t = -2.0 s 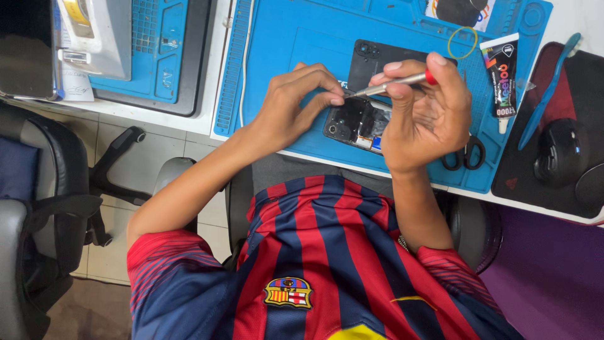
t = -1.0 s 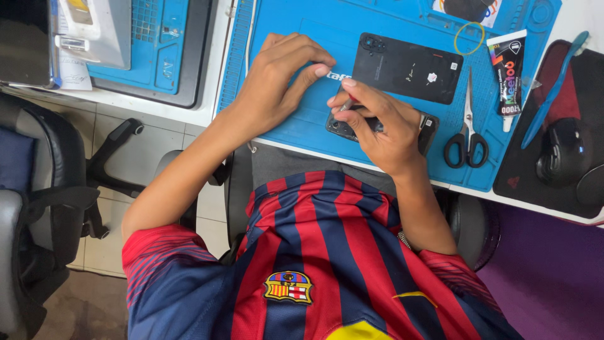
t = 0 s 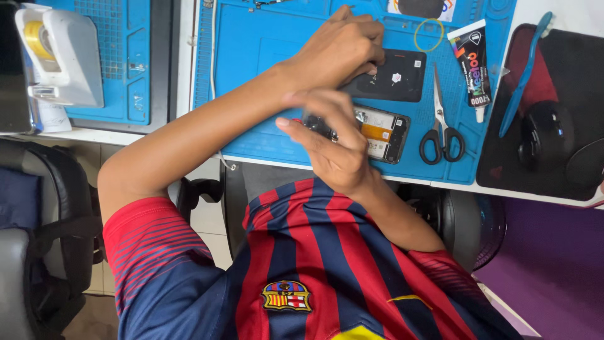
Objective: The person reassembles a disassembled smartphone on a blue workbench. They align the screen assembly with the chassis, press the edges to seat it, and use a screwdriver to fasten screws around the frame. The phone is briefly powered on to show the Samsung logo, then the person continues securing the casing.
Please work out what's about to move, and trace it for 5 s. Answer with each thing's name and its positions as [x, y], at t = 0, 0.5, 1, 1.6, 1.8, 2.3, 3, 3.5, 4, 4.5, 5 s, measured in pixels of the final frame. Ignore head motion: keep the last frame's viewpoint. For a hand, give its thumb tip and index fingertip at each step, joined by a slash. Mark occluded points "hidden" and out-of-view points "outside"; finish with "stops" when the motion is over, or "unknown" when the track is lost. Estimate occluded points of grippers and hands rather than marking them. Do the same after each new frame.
silver screwdriver with red cap: [298, 123] [300, 125] [348, 128] hidden hidden hidden [469, 137] [388, 125] [393, 129] [387, 125] [397, 129]
black-handled scissors: [441, 126] [441, 126] [441, 126] [441, 132] [446, 149] hidden hidden hidden hidden hidden hidden
left hand: [373, 72]/[374, 66] [376, 70]/[370, 66] [338, 97]/[333, 87] [324, 118]/[323, 111] [324, 118]/[323, 111] [329, 118]/[329, 109] [335, 113]/[338, 114] [327, 117]/[334, 121] [333, 121]/[338, 126] [332, 122]/[333, 123] [337, 135]/[339, 133]
right hand: [292, 142]/[283, 126] [291, 144]/[282, 129] [358, 127]/[365, 103] [422, 152]/[455, 119] [440, 158]/[456, 138] outside [489, 134]/[524, 123] [404, 123]/[441, 110] [403, 134]/[438, 118] [389, 127]/[417, 97] [381, 133]/[437, 113]

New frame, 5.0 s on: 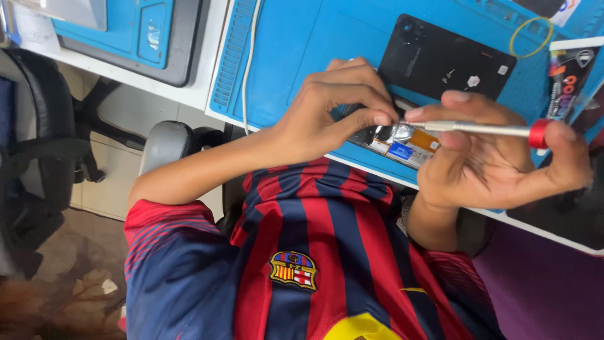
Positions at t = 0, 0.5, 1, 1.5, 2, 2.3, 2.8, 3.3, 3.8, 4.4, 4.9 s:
silver screwdriver with red cap: [474, 128] [391, 135] [366, 146] [374, 154] [366, 153] [365, 140] [399, 140] [438, 139] [482, 138] [481, 142] [466, 138]
left hand: [386, 114]/[389, 112] [371, 88]/[381, 82] [379, 76]/[388, 66] [446, 77]/[457, 63] [451, 63]/[454, 62] [455, 54]/[469, 47] [424, 74]/[437, 46] [379, 79]/[384, 50] [389, 109]/[396, 79] [391, 112]/[397, 81] [388, 103]/[397, 79]
right hand: [448, 128]/[541, 123] [372, 145]/[411, 122] [350, 157]/[366, 145] [340, 163]/[362, 158] [346, 169]/[364, 160] [346, 170]/[364, 159] [351, 159]/[374, 150] [366, 137]/[373, 129] [494, 150]/[563, 137] [486, 159]/[557, 147] [438, 136]/[501, 128]

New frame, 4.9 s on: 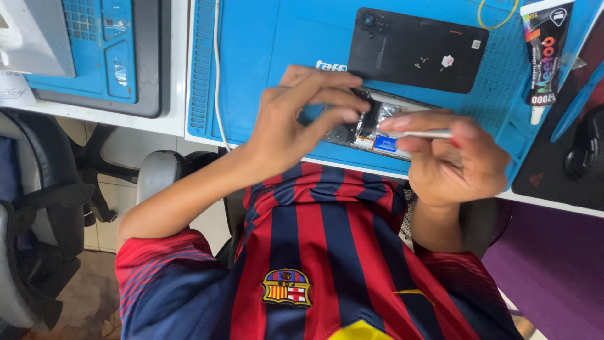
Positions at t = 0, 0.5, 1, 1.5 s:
silver screwdriver with red cap: [420, 134] [373, 143] [374, 147] [349, 150]
left hand: [348, 108]/[351, 84] [329, 65]/[333, 52] [359, 60]/[362, 51] [402, 57]/[406, 52]
right hand: [398, 134]/[445, 121] [358, 147]/[387, 126] [364, 157]/[370, 155] [330, 175]/[338, 160]

